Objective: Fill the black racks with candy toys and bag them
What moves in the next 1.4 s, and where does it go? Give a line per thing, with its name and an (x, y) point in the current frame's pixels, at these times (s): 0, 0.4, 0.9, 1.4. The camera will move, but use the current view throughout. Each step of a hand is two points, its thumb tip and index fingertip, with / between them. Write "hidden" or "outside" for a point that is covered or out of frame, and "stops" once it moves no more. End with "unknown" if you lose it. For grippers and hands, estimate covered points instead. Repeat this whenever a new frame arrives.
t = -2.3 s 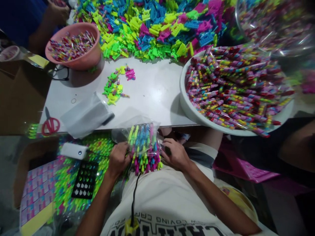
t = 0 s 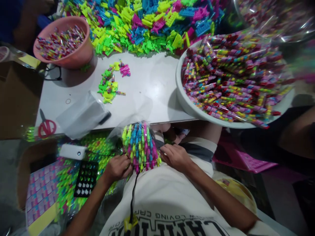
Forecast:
clear plastic bag: (138, 129) (138, 129) (141, 129) (143, 133)
left hand: (130, 163)/(131, 163) (132, 152)/(130, 156) (134, 161)/(133, 165) (137, 165)/(138, 167)
right hand: (160, 153)/(160, 150) (154, 144)/(157, 146) (157, 153)/(161, 154) (159, 158)/(163, 162)

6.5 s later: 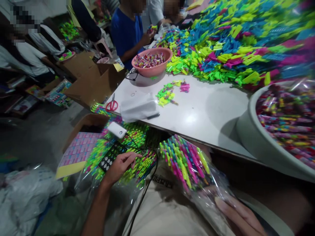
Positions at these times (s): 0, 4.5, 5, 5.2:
black rack with holes: (112, 156) (112, 156) (118, 154) (134, 147)

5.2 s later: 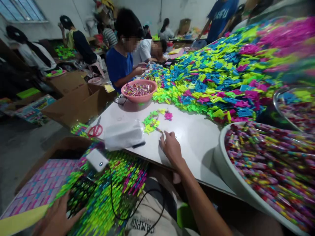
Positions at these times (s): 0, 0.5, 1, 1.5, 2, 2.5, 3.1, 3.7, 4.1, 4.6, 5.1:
black rack with holes: (114, 184) (172, 157) (187, 167) (181, 166) (181, 163) (190, 172) (188, 162) (191, 158) (196, 159) (187, 162) (186, 154)
green candy toy: hidden (177, 135) (204, 148) (195, 147) (182, 147) (188, 157) (186, 150) (187, 148) (185, 146) (181, 146) (180, 138)
yellow candy toy: (149, 129) (149, 129) (149, 129) (149, 129) (149, 129) (149, 129) (193, 130) (195, 157) (186, 152) (183, 153) (183, 144)
yellow candy toy: hidden (174, 125) (174, 125) (174, 125) (174, 125) (174, 125) (174, 125) (174, 125) (174, 125) (172, 122) (190, 148)
right hand: (162, 139)/(162, 133) (184, 141)/(182, 142) (196, 154)/(196, 156) (184, 145)/(182, 146) (178, 147)/(177, 149) (178, 130)/(176, 129) (184, 133)/(185, 136) (186, 154)/(185, 156) (186, 153)/(181, 153) (168, 123)/(169, 121) (193, 151)/(194, 151)

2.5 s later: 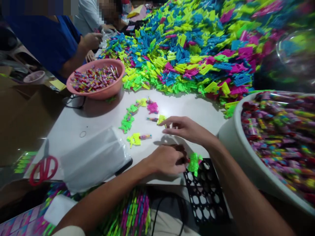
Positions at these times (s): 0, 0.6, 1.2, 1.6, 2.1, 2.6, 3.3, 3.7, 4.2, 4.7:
black rack with holes: (206, 191) (198, 175) (199, 165) (205, 163) (196, 174) (190, 160) (190, 162) (189, 162) (190, 167) (191, 164)
green candy toy: (194, 163) (188, 153) (189, 150) (185, 147) (180, 149) (175, 137) (180, 140) (180, 140) (179, 143) (179, 140)
yellow candy toy: (135, 139) (193, 125) (203, 161) (189, 158) (185, 159) (181, 144) (182, 149) (185, 152) (183, 155) (184, 151)
yellow candy toy: (162, 120) (162, 120) (162, 120) (162, 120) (158, 116) (191, 147) (202, 162) (188, 163) (188, 166) (189, 161)
pink candy toy: (153, 108) (153, 108) (153, 108) (153, 108) (153, 108) (153, 108) (153, 108) (153, 108) (153, 108) (193, 116)
left hand: (185, 163)/(184, 159) (180, 153)/(180, 153) (180, 149)/(181, 150) (177, 149)/(178, 149) (174, 152)/(173, 152) (170, 142)/(170, 143) (173, 142)/(172, 143) (172, 142)/(172, 143) (171, 146)/(171, 145) (170, 144)/(171, 144)
right hand: (172, 130)/(168, 128) (180, 133)/(182, 134) (191, 161)/(189, 163) (190, 162)/(183, 161) (154, 120)/(155, 117) (200, 157)/(200, 154) (185, 161)/(182, 159) (185, 165)/(179, 161) (159, 101)/(148, 100) (186, 127)/(187, 128)

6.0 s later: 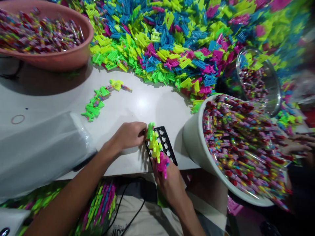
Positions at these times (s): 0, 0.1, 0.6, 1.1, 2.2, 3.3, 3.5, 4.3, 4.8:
black rack with holes: (161, 149) (160, 149) (158, 154) (158, 151) (158, 157) (161, 149) (162, 150) (157, 156) (162, 156)
green candy toy: (151, 131) (149, 131) (150, 131) (148, 131) (147, 134) (142, 130) (143, 130) (146, 136) (147, 135)
yellow candy toy: (154, 141) (153, 141) (154, 141) (152, 140) (152, 144) (145, 138) (146, 139) (151, 146) (152, 145)
yellow candy toy: (157, 151) (156, 150) (157, 151) (154, 150) (155, 153) (149, 148) (149, 148) (156, 156) (156, 155)
pink candy toy: (163, 164) (160, 164) (161, 164) (160, 164) (159, 165) (152, 161) (153, 161) (160, 168) (161, 168)
yellow candy toy: (117, 85) (117, 85) (117, 85) (180, 134) (162, 178) (156, 173) (157, 173) (164, 175) (165, 179)
green candy toy: (102, 92) (102, 92) (102, 92) (102, 92) (102, 92) (179, 179) (171, 184) (172, 186) (173, 188)
green candy toy: hidden hidden hidden hidden hidden (95, 103) (95, 103) (95, 103) (152, 114)
green candy toy: hidden hidden hidden hidden hidden (91, 114) (91, 114) (91, 114) (138, 110)
left hand: (141, 134)/(141, 135) (141, 134)/(141, 135) (143, 135)/(142, 135) (143, 134)/(143, 135) (142, 137)/(141, 136) (143, 135)/(141, 136) (144, 135)/(141, 136) (142, 141)/(139, 139) (141, 139)/(140, 138)
right hand: (155, 163)/(150, 161) (157, 165)/(151, 164) (127, 90)/(127, 86) (163, 136)/(161, 136) (132, 104)/(131, 98) (164, 179)/(160, 176) (162, 184)/(155, 180) (99, 108)/(93, 103) (153, 119)/(154, 118)

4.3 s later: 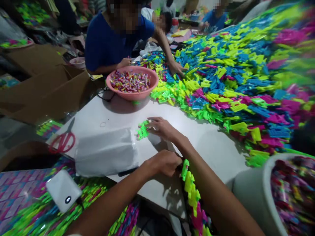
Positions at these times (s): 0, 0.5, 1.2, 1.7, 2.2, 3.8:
black rack with holes: (196, 200) (203, 203) (201, 202) (202, 202) (198, 196) (198, 207)
green candy toy: (185, 169) (187, 169) (186, 167) (184, 166) (183, 162) (188, 170)
yellow candy toy: (190, 184) (191, 183) (189, 179) (188, 180) (186, 176) (187, 185)
yellow candy toy: (194, 199) (196, 198) (191, 192) (190, 193) (188, 189) (189, 202)
pink candy toy: (198, 218) (201, 219) (195, 213) (195, 212) (192, 209) (192, 218)
yellow candy toy: (205, 231) outside (201, 233) (200, 232) (196, 229) (197, 235)
green candy toy: outside outside outside outside outside (201, 234)
green candy toy: (145, 125) (195, 149) (200, 170) (190, 168) (189, 165) (191, 166)
green candy toy: (142, 134) (182, 141) (187, 141) (185, 141) (224, 195) (195, 191)
left hand: (179, 173)/(176, 169) (180, 171)/(179, 169) (181, 169)/(181, 169) (180, 168)/(180, 168) (181, 167)/(185, 169) unknown
right hand: (150, 130)/(147, 125) (196, 154)/(198, 153) (196, 172)/(191, 169) (195, 148)/(194, 146) (204, 186)/(198, 184) (219, 197)/(202, 175)

